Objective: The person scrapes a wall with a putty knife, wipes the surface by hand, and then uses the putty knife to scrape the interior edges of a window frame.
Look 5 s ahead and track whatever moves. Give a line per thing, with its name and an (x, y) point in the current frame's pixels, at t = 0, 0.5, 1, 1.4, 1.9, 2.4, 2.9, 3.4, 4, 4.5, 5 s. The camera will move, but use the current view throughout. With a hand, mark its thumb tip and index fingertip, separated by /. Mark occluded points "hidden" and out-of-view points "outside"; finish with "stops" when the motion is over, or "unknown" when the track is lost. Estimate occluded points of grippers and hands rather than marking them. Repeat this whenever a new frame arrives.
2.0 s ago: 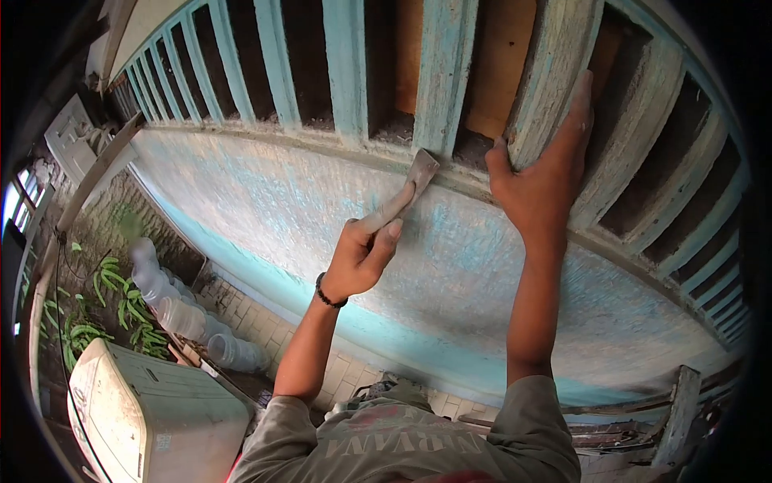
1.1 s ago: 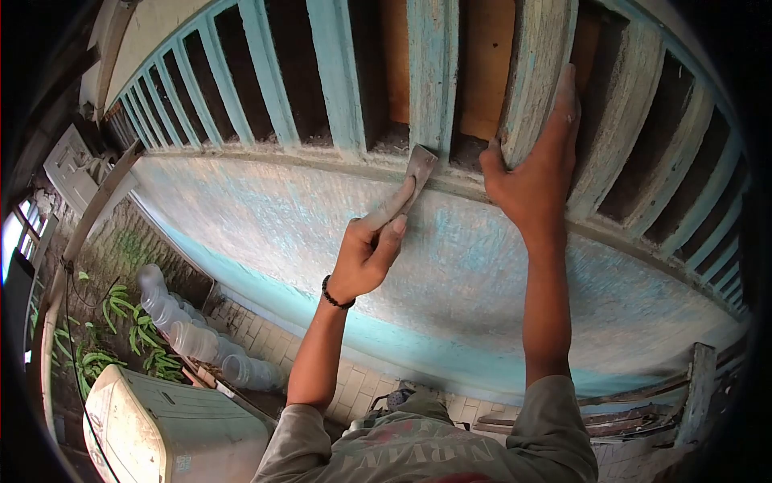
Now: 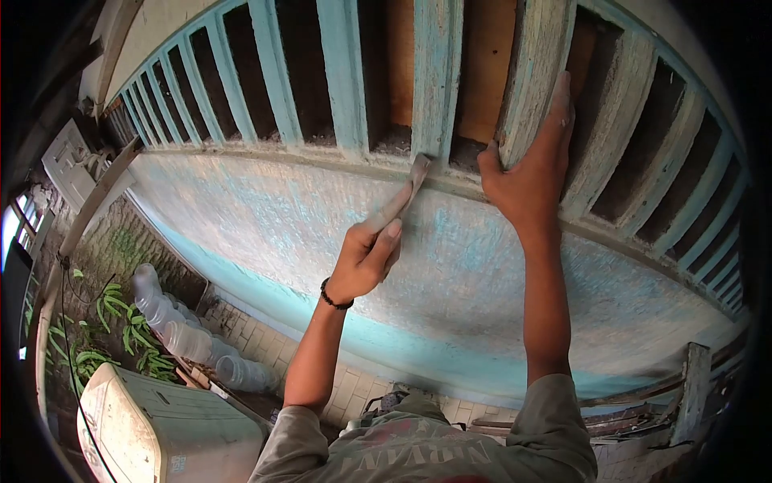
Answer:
metal putty knife with wooden handle: (413, 185) (413, 173) (417, 181) (416, 189) (420, 169) (420, 193) (431, 171) (415, 116) (387, 72) (385, 100) (381, 108)
left hand: (397, 225)/(404, 186) (405, 215)/(405, 175) (411, 221)/(406, 181) (409, 225)/(407, 186) (412, 212)/(410, 170) (408, 231)/(409, 190) (420, 217)/(428, 162) (407, 163)/(408, 113) (382, 127)/(389, 67) (377, 153)/(394, 98) (366, 159)/(387, 103)

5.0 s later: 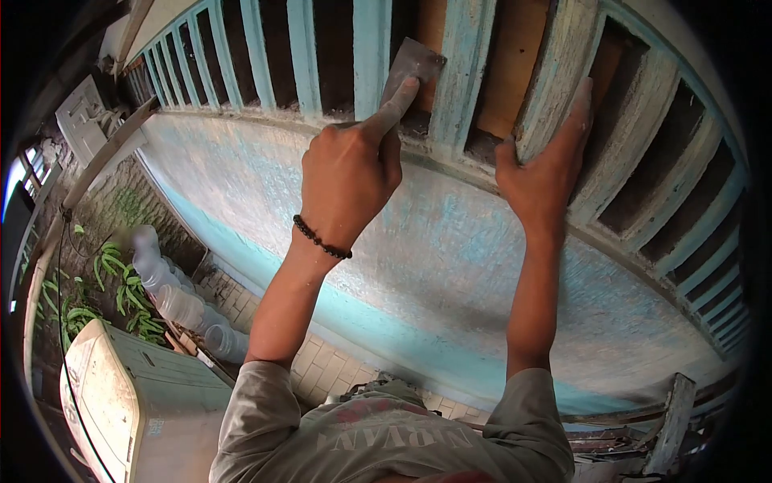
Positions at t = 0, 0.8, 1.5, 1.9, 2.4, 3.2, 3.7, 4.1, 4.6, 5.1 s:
metal putty knife with wooden handle: (404, 87) (410, 88) (411, 82) (410, 99) (411, 82) (419, 25) (414, 36) (417, 21) (420, 3) (417, 18)
left hand: (384, 135)/(411, 82) (397, 138)/(415, 88) (401, 139)/(419, 78) (403, 155)/(419, 95) (397, 143)/(414, 85) (415, 87)/(426, 26) (401, 90)/(418, 36) (412, 72)/(424, 22) (418, 58)/(426, 5) (410, 73)/(420, 14)

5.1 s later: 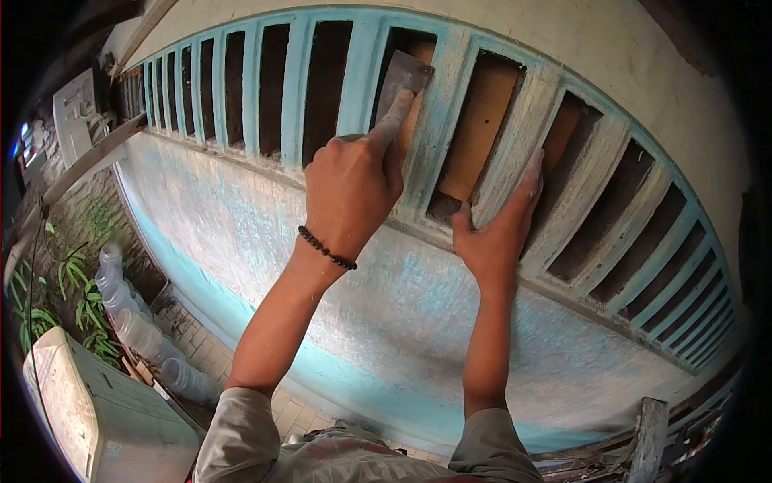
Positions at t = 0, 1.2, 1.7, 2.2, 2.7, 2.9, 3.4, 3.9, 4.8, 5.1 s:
metal putty knife with wooden handle: (399, 94) (402, 82) (406, 75) (409, 72) (408, 72) (410, 73) (412, 71) (408, 82) (430, 108) (431, 105)
left hand: (387, 144)/(403, 91) (390, 128)/(406, 83) (398, 113)/(409, 78) (398, 110)/(415, 74) (398, 112)/(414, 72) (400, 117)/(415, 71) (403, 102)/(416, 62) (400, 134)/(416, 84) (414, 145)/(432, 106) (413, 144)/(429, 104)

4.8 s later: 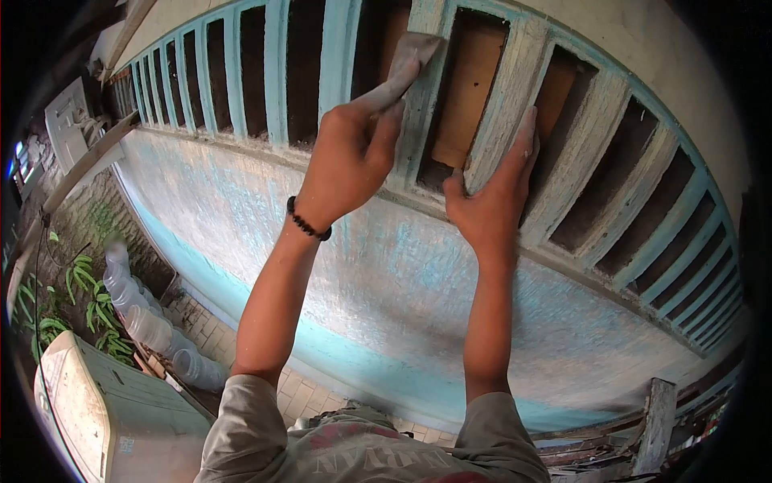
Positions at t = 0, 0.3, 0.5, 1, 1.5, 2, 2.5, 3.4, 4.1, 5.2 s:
metal putty knife with wooden handle: (408, 69) (408, 65) (410, 51) (400, 32) (374, 88) (395, 84) (415, 71) (419, 61) (423, 64) (426, 50)
left hand: (394, 108)/(410, 67) (391, 107)/(406, 65) (393, 93)/(412, 53) (375, 84)/(396, 47) (356, 103)/(386, 68) (381, 130)/(395, 84) (397, 110)/(421, 66) (402, 108)/(416, 65) (407, 110)/(423, 69) (409, 96)/(426, 52)

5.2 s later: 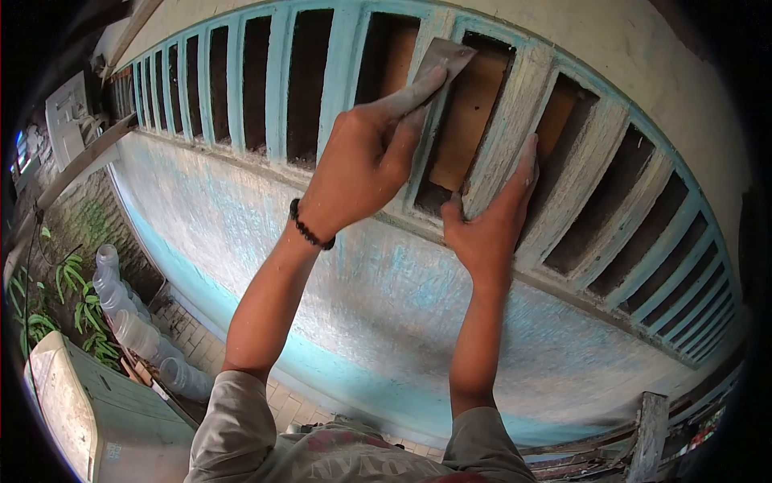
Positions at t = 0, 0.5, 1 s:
metal putty knife with wooden handle: (433, 75) (435, 66) (435, 55)
left hand: (414, 121)/(432, 77) (413, 110)/(434, 73) (413, 102)/(437, 64)

